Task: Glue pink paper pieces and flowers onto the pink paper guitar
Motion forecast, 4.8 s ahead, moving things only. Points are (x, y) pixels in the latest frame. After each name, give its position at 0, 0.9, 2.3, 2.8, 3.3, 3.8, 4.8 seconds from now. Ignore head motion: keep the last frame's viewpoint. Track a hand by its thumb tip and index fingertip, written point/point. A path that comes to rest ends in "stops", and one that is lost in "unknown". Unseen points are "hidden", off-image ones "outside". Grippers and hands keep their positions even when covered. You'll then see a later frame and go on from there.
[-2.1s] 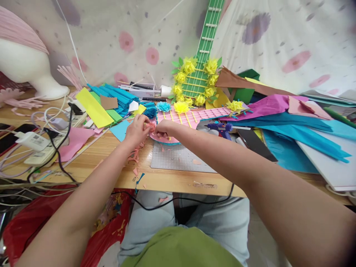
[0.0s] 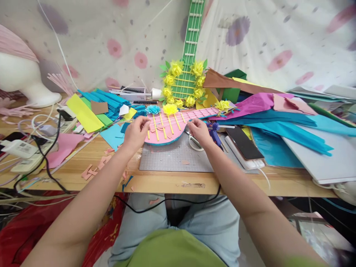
blue hot glue gun: (214, 130) (214, 130) (214, 130) (214, 130) (214, 130) (211, 128) (188, 136)
small pink paper piece: (185, 162) hidden (179, 139) (181, 140) (177, 142) (168, 140) (163, 139)
left hand: (148, 123)/(149, 122) (185, 160)/(185, 157) (179, 137)/(174, 134) (180, 135)/(175, 135) (177, 141)/(175, 142) (169, 138)/(166, 138) (162, 137)/(160, 138)
right hand: (187, 122)/(192, 127) (188, 134)/(191, 136) (183, 144)/(181, 134) (184, 142)/(183, 134) (198, 143)/(197, 140) (204, 132)/(209, 134) (183, 142)/(186, 145)

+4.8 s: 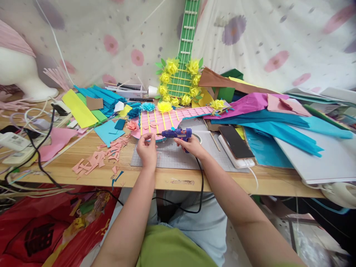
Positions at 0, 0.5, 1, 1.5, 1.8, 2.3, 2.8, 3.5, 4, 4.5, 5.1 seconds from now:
pink paper guitar: (164, 121) (164, 121) (164, 121) (164, 121) (164, 121) (164, 121) (163, 122) (170, 115) (173, 120) (173, 121) (170, 120)
blue hot glue gun: (180, 133) (180, 133) (197, 124) (200, 123) (200, 125) (193, 129) stops
small pink paper piece: (155, 136) (155, 135) (150, 129) (122, 110) (116, 112) (118, 114) (118, 114) (117, 113) (140, 126) (143, 131) (136, 139)
left hand: (154, 134)/(152, 135) (155, 135)/(153, 135) (150, 130)/(148, 130) (123, 108)/(121, 111) (116, 112)/(114, 113) (117, 114)/(116, 115) (116, 115)/(115, 115) (117, 112)/(116, 113) (140, 127)/(139, 128) (142, 131)/(141, 130) (136, 139)/(131, 135)
right hand: (173, 139)/(178, 142) (174, 137)/(179, 142) (189, 127)/(191, 134) (194, 126)/(198, 128) (195, 132)/(203, 128) (174, 129)/(177, 132) (173, 126)/(170, 127) (183, 119)/(180, 119) (184, 122)/(182, 122) (186, 121)/(187, 119) (147, 146)/(147, 128)

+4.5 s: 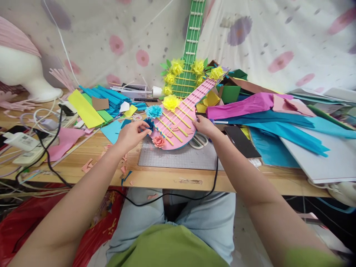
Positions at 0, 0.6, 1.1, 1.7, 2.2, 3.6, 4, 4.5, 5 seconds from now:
small pink paper piece: (150, 131) (144, 139) (149, 141) (153, 143) (155, 142) (153, 142) hidden hidden hidden
left hand: (150, 131)/(149, 129) (143, 139)/(139, 135) (149, 142)/(145, 138) (154, 143)/(150, 138) (156, 142)/(151, 139) (154, 138)/(153, 142) (152, 136)/(152, 139) (153, 130)/(151, 125) (176, 129)/(177, 126)
right hand: (192, 121)/(193, 119) (154, 145)/(154, 128) (158, 137)/(158, 123) (159, 138)/(158, 126) (159, 138)/(157, 125) (157, 138)/(157, 127) (171, 129)/(172, 123) (185, 131)/(184, 130) (209, 124)/(208, 126)

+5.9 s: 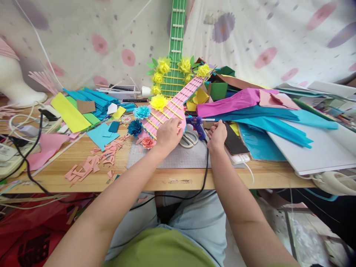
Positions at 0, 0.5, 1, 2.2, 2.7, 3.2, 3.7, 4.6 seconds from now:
small pink paper strip: (165, 129) (165, 129) (165, 129) (165, 129) (168, 130) (171, 131) (175, 132) (174, 131)
left hand: (180, 128)/(181, 125) (118, 113)/(116, 110) (140, 130)/(138, 128) (164, 127)/(164, 121) (179, 133)/(177, 130) (177, 130)/(178, 128) (176, 131)/(170, 125) (173, 130)/(169, 122)
right hand: (222, 117)/(217, 126) (206, 122)/(208, 126) (200, 128)/(204, 125) (193, 130)/(199, 126) (194, 131)/(199, 126) (192, 130)/(198, 127) (193, 131)/(199, 126) (179, 133)/(177, 133)

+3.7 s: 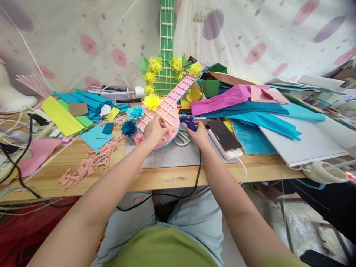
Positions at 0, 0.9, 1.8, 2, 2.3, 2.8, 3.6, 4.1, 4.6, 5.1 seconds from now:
blue hot glue gun: (190, 122) (189, 121) (189, 122) (189, 121) (192, 117) (178, 127) (178, 127) (195, 117) (192, 120) (192, 121)
small pink paper strip: (169, 131) (168, 130) (154, 129) (154, 129) (152, 128) (151, 129) (152, 128) (156, 124) (150, 124) (151, 129)
left hand: (169, 130)/(164, 124) (167, 129)/(162, 122) (157, 131)/(152, 126) (157, 130)/(152, 127) (156, 129)/(150, 125) (156, 129)/(148, 125) (157, 129)/(149, 125) (158, 126)/(152, 121) (153, 127)/(152, 114) (150, 131)/(156, 108)
right hand: (187, 129)/(193, 124) (173, 131)/(171, 132) (190, 129)/(195, 129) (187, 125)/(193, 124) (188, 119)/(191, 121) (173, 133)/(173, 133) (174, 132)/(174, 133) (188, 121)/(190, 123) (187, 124)/(193, 123) (172, 129)/(174, 125)

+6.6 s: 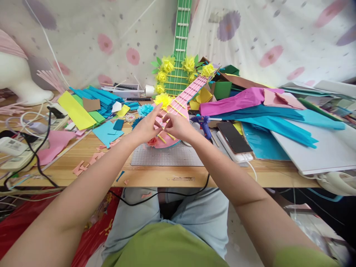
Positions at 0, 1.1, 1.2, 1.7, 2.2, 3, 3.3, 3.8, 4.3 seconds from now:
small pink paper strip: (161, 128) (158, 137) (157, 137) (156, 137) (155, 138) (156, 138) (156, 137) hidden hidden
left hand: (160, 130)/(164, 106) (153, 138)/(152, 139) (153, 138)/(152, 139) (151, 139)/(152, 140) (151, 139)/(152, 140) (151, 139)/(152, 140) (152, 139)/(152, 140) (140, 124)/(141, 125) (165, 123)/(163, 126)
right hand: (167, 130)/(164, 124) (163, 137)/(161, 134) (162, 137)/(159, 133) (156, 136)/(156, 134) (160, 140)/(160, 133) (156, 143)/(160, 136) (157, 141)/(161, 135) (182, 128)/(186, 125) (203, 134)/(211, 136)

